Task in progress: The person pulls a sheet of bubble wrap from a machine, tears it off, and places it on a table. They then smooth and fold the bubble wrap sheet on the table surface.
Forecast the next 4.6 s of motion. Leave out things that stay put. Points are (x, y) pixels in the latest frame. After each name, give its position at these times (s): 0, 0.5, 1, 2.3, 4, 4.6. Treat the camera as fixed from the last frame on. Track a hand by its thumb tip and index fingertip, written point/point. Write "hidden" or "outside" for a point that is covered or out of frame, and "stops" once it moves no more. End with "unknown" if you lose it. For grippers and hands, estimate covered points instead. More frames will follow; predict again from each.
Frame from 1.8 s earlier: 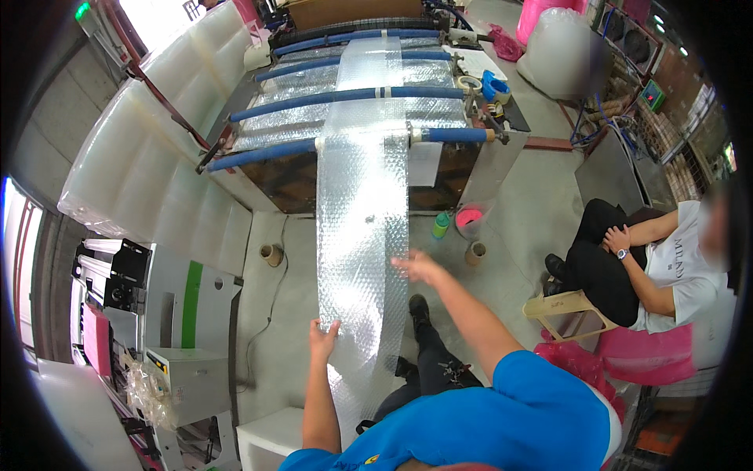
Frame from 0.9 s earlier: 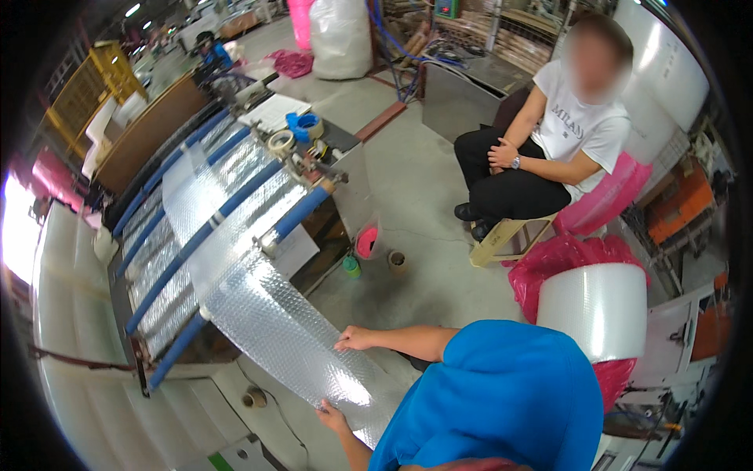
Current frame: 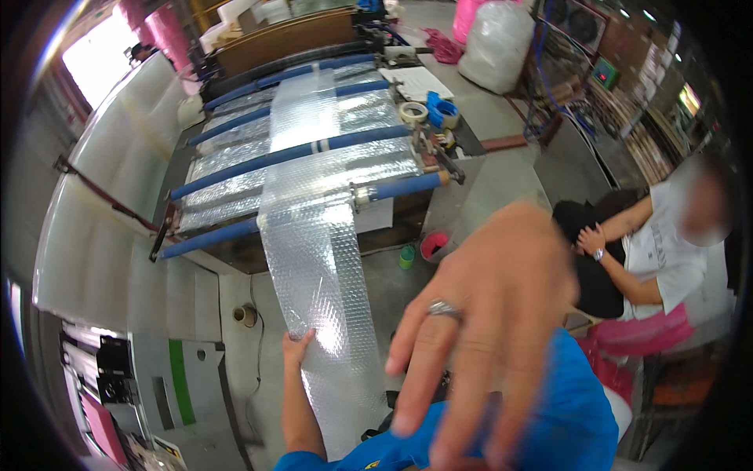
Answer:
long bubble wrap strip: (318, 288) (319, 284) (319, 275) (318, 251) (336, 322) (336, 307)
left hand: (316, 336)/(297, 335) (321, 360)/(300, 357) (318, 355)/(298, 353) (306, 313)/(302, 317) (325, 394)/(314, 386) (336, 400)/(322, 391)
right hand: (529, 380)/(477, 421) (533, 252)/(532, 218) (459, 461)/(438, 463) (364, 213)/(333, 230) (375, 369)/(378, 375) (373, 374)/(373, 373)

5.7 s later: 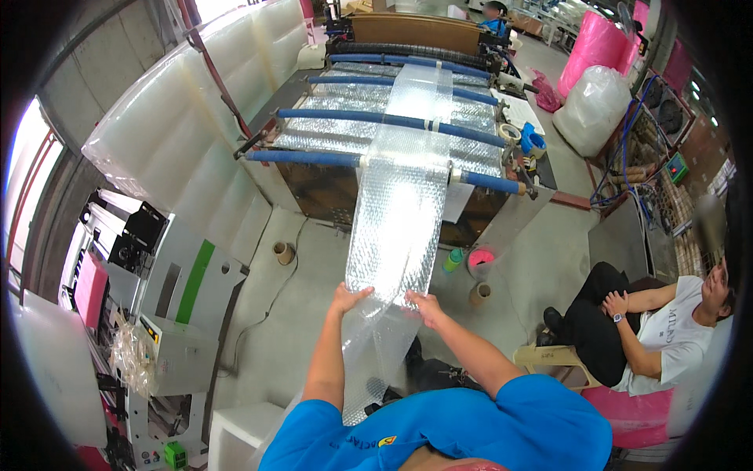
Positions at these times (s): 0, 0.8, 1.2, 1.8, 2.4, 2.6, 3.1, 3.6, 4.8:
long bubble wrap strip: (398, 230) (393, 245) (390, 253) (394, 242) (396, 216) (397, 208) (394, 214) (390, 243) (392, 245)
left hand: (370, 289)/(354, 286) (361, 315)/(356, 316) (357, 320)/(345, 314) (364, 322)/(345, 321) (372, 277)/(351, 280) (374, 257)/(359, 259) (369, 265)/(356, 269) (352, 300)/(336, 304) (346, 304)/(340, 305)
right hand: (410, 292)/(407, 295) (372, 331)/(369, 330) (376, 351)/(383, 355) (407, 314)/(407, 317) (419, 273)/(419, 275) (423, 250)/(423, 252) (414, 261)/(413, 264) (406, 305)/(403, 309) (410, 313)/(410, 316)

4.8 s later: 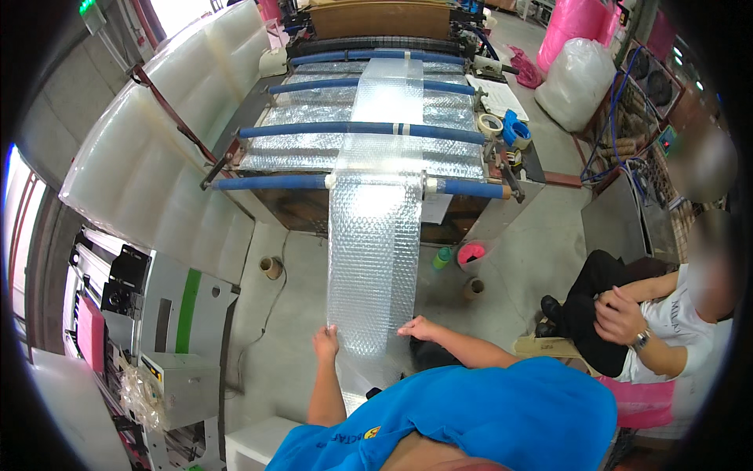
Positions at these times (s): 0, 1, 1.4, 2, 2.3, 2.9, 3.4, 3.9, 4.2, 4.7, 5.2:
long bubble wrap strip: (373, 259) (359, 240) (309, 196) (309, 196) (309, 196) (309, 196) (309, 196) (309, 196) hidden hidden hidden
left hand: (334, 325)/(328, 326) (330, 225)/(323, 225) (300, 236)/(293, 228) (554, 230)/(544, 234) (558, 194)/(552, 195) (520, 137)/(517, 136) (513, 78)/(508, 77) (511, 47)/(509, 47) (485, 25)/(483, 24) (441, 21)/(436, 20) (430, 25)/(422, 23)
right hand: (399, 329)/(399, 330) (433, 296)/(435, 296) (665, 334)/(664, 336) (620, 252)/(625, 259) (617, 203)/(621, 210) (580, 95)/(578, 95) (550, 61)/(547, 62) (536, 43)/(535, 44) (518, 36)/(517, 37) (473, 21)/(472, 22) (424, 16)/(420, 16)

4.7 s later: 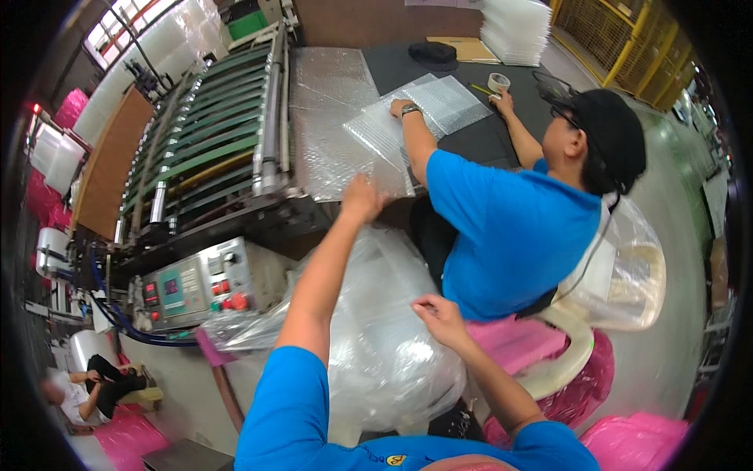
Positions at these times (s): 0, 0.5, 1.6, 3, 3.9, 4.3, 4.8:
clear bubble wrap pouch: (394, 118) (394, 118) (431, 106) (370, 71) (380, 88) stops
clear bubble wrap pouch: hidden hidden hidden (444, 66) (468, 68) (460, 66) (356, 42)
left hand: (385, 197)/(376, 182) (371, 175)/(361, 155) (379, 171)/(368, 153) (378, 171)/(364, 150) (377, 169)/(360, 149) unknown
right hand: (418, 307)/(418, 306) (369, 143)/(375, 136) (403, 100)/(410, 92) (387, 111)/(391, 93) (446, 90)/(469, 89) (448, 84)/(462, 81) (374, 71)/(386, 58)

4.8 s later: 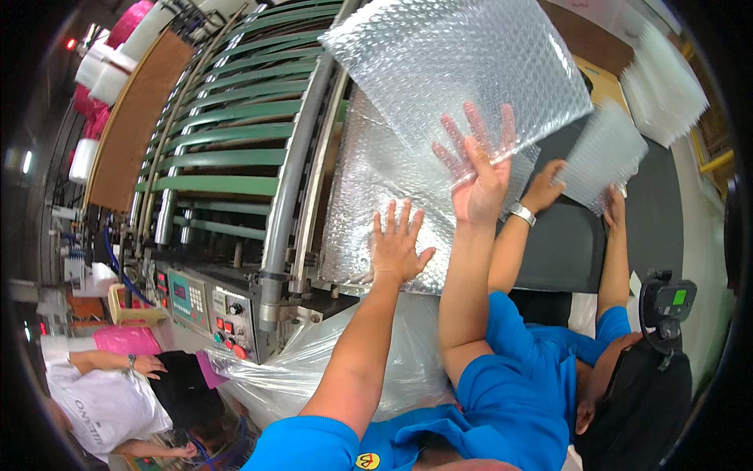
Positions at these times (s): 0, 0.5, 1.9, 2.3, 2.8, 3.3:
clear bubble wrap pouch: (459, 73) (475, 94) (539, 147) stops
clear bubble wrap pouch: hidden (641, 195) (548, 97) (462, 104) (466, 109) (466, 112)
right hand: (476, 142)/(504, 110) (458, 159)/(494, 132) (581, 107)/(585, 95) (548, 127)/(538, 95) (531, 145)/(528, 114) (472, 137)/(477, 117)

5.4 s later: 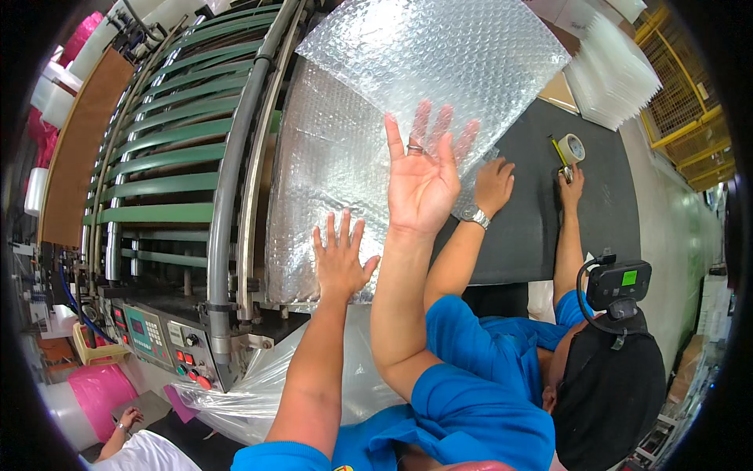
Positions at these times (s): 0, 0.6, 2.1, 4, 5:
clear bubble wrap pouch: (435, 71) (409, 127) outside hidden hidden
left hand: (374, 256)/(359, 221) (378, 256)/(364, 219) outside (173, 427)/(177, 428) (111, 334)/(113, 330)
right hand: (437, 139)/(431, 125) (432, 162)/(426, 149) outside (85, 351)/(86, 349) (150, 384)/(157, 381)

